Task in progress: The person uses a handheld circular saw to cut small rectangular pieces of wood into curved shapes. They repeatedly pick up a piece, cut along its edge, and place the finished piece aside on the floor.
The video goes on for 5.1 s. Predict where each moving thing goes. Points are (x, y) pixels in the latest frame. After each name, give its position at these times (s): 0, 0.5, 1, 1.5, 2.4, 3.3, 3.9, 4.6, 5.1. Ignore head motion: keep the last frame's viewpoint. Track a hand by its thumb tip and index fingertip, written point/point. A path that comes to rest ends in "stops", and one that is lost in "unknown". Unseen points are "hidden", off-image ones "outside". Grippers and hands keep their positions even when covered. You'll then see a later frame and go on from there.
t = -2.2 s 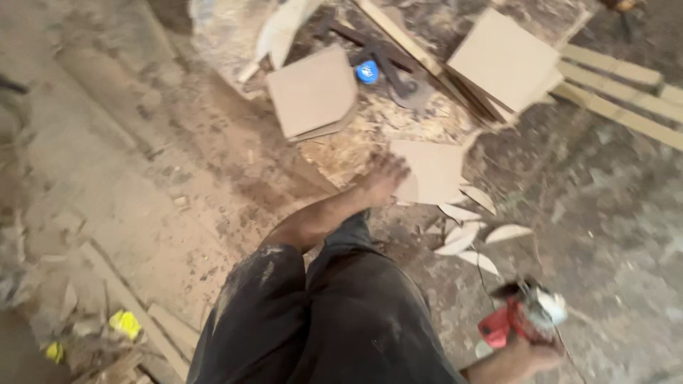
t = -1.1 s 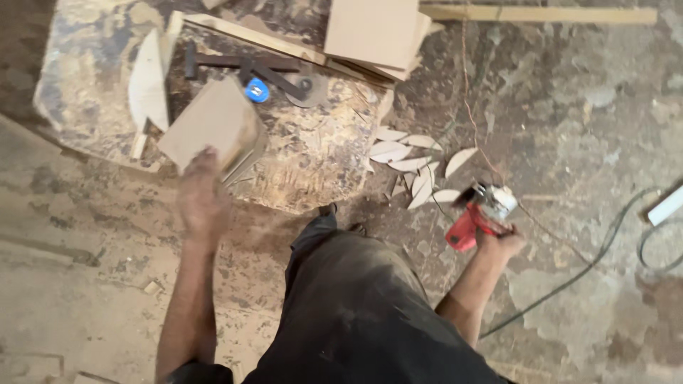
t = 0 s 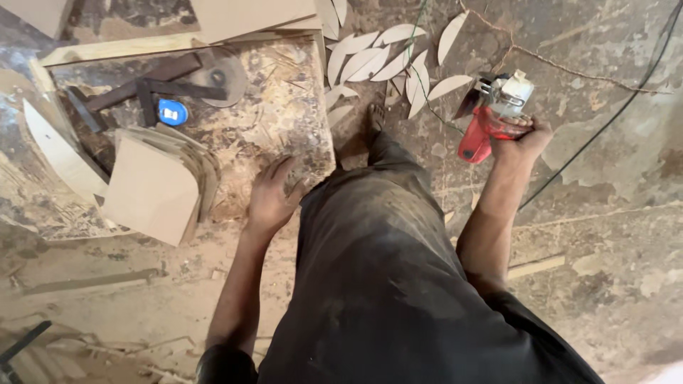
red handheld circular saw: (494, 114) (518, 76) (394, 111) (270, 160) (286, 160) stops
left hand: (301, 180)/(292, 156) (325, 178)/(309, 163) (332, 245)/(317, 244) (341, 291)/(331, 298) (369, 259)/(367, 258) (389, 290)/(388, 288) (344, 239)/(338, 232) (365, 256)/(365, 248) (369, 276)/(367, 271)
right hand: (535, 113)/(518, 94) (556, 75)/(535, 59) (439, 64)/(440, 67) (303, 65)/(299, 73) (447, 164)/(445, 163) (508, 249)/(508, 251) (480, 197)/(481, 195) (425, 222)/(416, 219) (452, 230)/(433, 236)

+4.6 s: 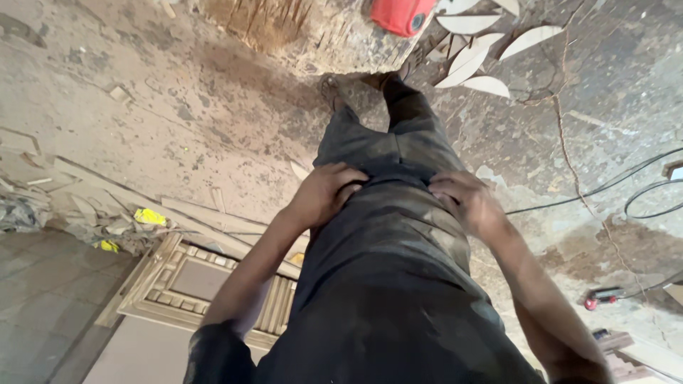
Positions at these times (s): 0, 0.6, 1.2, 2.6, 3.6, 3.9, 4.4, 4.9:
left hand: (356, 188)/(361, 179) (346, 210)/(347, 204) (348, 197)/(346, 192) (336, 160)/(325, 157) (382, 126)/(379, 129) (335, 94)/(332, 90) (298, 94)/(296, 99) (288, 79)/(278, 77)
right hand: (439, 195)/(432, 186) (452, 218)/(431, 212) (430, 209)/(426, 194) (439, 180)/(449, 177) (427, 130)/(418, 127) (402, 123)/(387, 117) (394, 119)/(390, 111) (525, 32)/(519, 32)

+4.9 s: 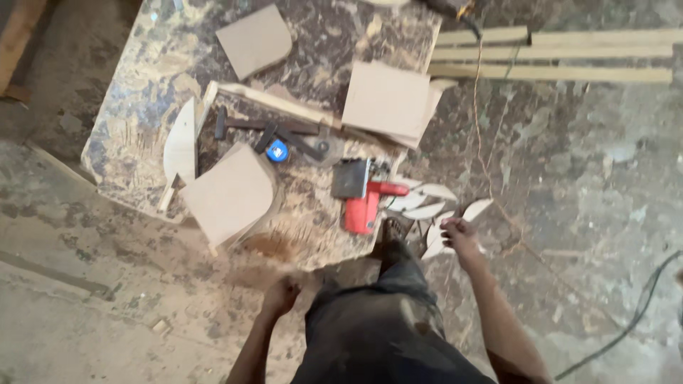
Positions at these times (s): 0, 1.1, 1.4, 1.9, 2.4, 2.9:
red handheld circular saw: (363, 191) (363, 191) (360, 190) (361, 202) (484, 229) (510, 282)
square beige wooden board: (385, 100) (385, 100) (385, 100) (385, 100) (386, 101) (378, 136)
left hand: (304, 282)/(296, 282) (337, 274)/(331, 279) (324, 278)/(317, 277) (284, 252)/(284, 249) (383, 115)/(372, 84) (382, 151)/(346, 111)
right hand: (445, 220)/(443, 221) (387, 178)/(382, 182) (383, 178)/(373, 191) (382, 188)/(379, 192) (507, 222)/(506, 231) (539, 277)/(537, 282)

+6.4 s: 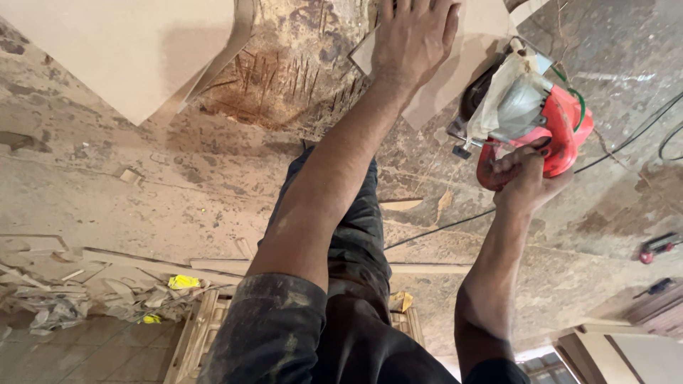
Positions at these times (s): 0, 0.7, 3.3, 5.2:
red handheld circular saw: (525, 119) (541, 97) (549, 104) (551, 114)
square beige wooden board: (443, 53) (439, 38) hidden hidden
right hand: (531, 152)/(535, 144) (550, 130)/(559, 121) (557, 144)/(563, 131) (558, 151)/(565, 141)

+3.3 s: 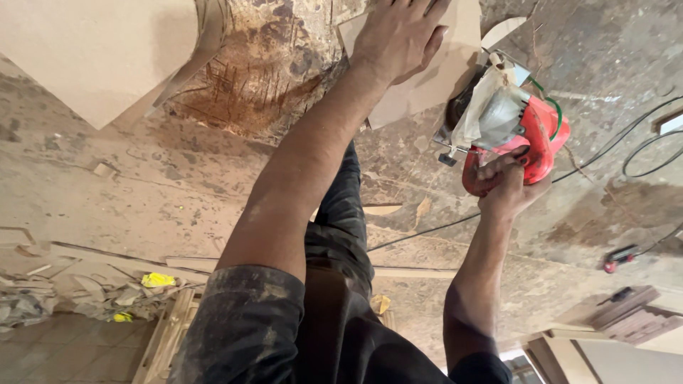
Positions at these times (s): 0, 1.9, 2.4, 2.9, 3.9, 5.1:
red handheld circular saw: (505, 126) (508, 135) (507, 130) (509, 119) (554, 157) (574, 146)
square beige wooden board: hidden hidden (421, 60) (421, 54) (404, 47) outside
right hand: (511, 163)/(517, 151) (513, 169)/(519, 160) (514, 165)/(519, 155) (517, 153)/(519, 142) (571, 167)/(574, 162) (632, 155)/(622, 163)

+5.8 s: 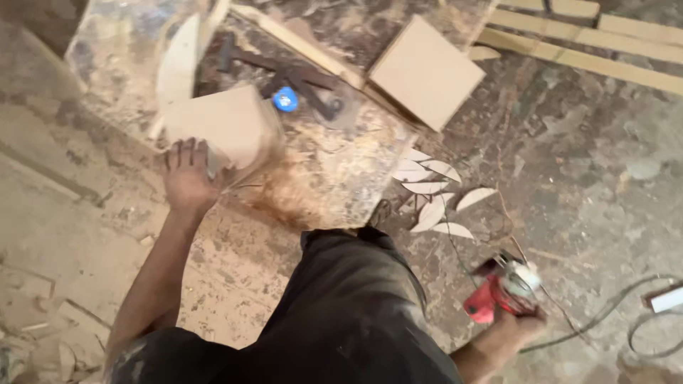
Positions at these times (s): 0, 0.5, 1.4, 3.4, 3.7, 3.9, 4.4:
red handheld circular saw: (503, 288) (513, 273) (464, 284) (430, 251) (431, 250) (431, 246) (438, 237)
square beige wooden board: (217, 131) (203, 155) stops
square beige wooden board: (427, 73) (425, 72) (352, 185) hidden hidden (381, 203) (380, 197)
left hand: (234, 163)/(208, 139) (392, 70)/(371, 67) (330, 201)/(319, 187) unknown
right hand: (543, 300)/(533, 279) (551, 282)/(546, 285) (486, 298)/(483, 301) (433, 271)/(437, 266) (434, 272)/(439, 265) (433, 270)/(439, 263) (441, 263)/(447, 257)

